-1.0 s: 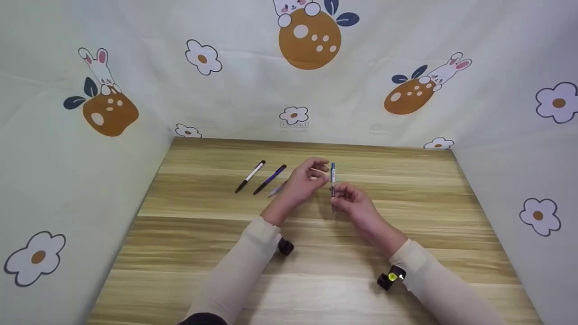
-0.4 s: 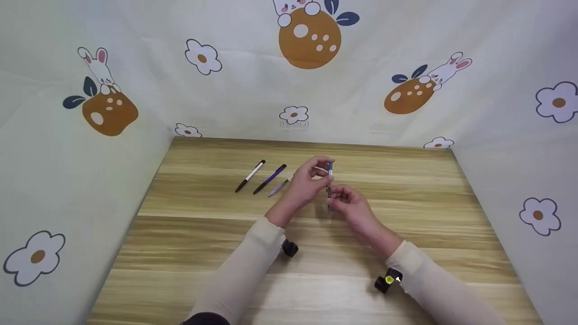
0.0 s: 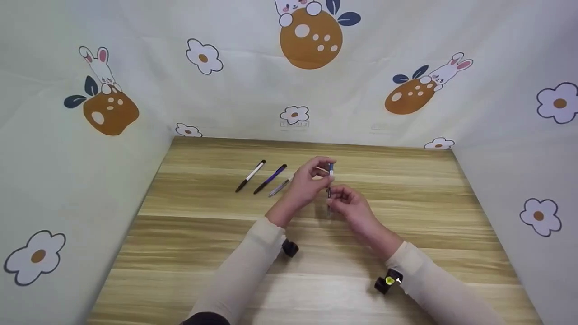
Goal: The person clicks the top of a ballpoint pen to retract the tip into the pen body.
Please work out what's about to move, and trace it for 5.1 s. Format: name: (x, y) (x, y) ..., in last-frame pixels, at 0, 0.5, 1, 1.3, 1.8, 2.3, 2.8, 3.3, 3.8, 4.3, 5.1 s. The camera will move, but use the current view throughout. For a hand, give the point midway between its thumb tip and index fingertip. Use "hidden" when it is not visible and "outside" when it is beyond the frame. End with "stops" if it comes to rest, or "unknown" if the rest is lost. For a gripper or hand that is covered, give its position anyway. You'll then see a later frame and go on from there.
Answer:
blue and white ballpoint pen: (330, 186) (329, 187) (330, 187) (329, 187) (329, 185) (329, 185) (329, 185) (331, 185) (335, 183) (339, 181) (342, 180)
left hand: (331, 172) (331, 174) (332, 173) (331, 173) (330, 170) (330, 170) (329, 170) (325, 175) (311, 175) (305, 175) (302, 174)
right hand: (324, 201) (324, 201) (325, 200) (324, 200) (324, 199) (324, 199) (324, 199) (327, 199) (334, 197) (340, 193) (345, 189)

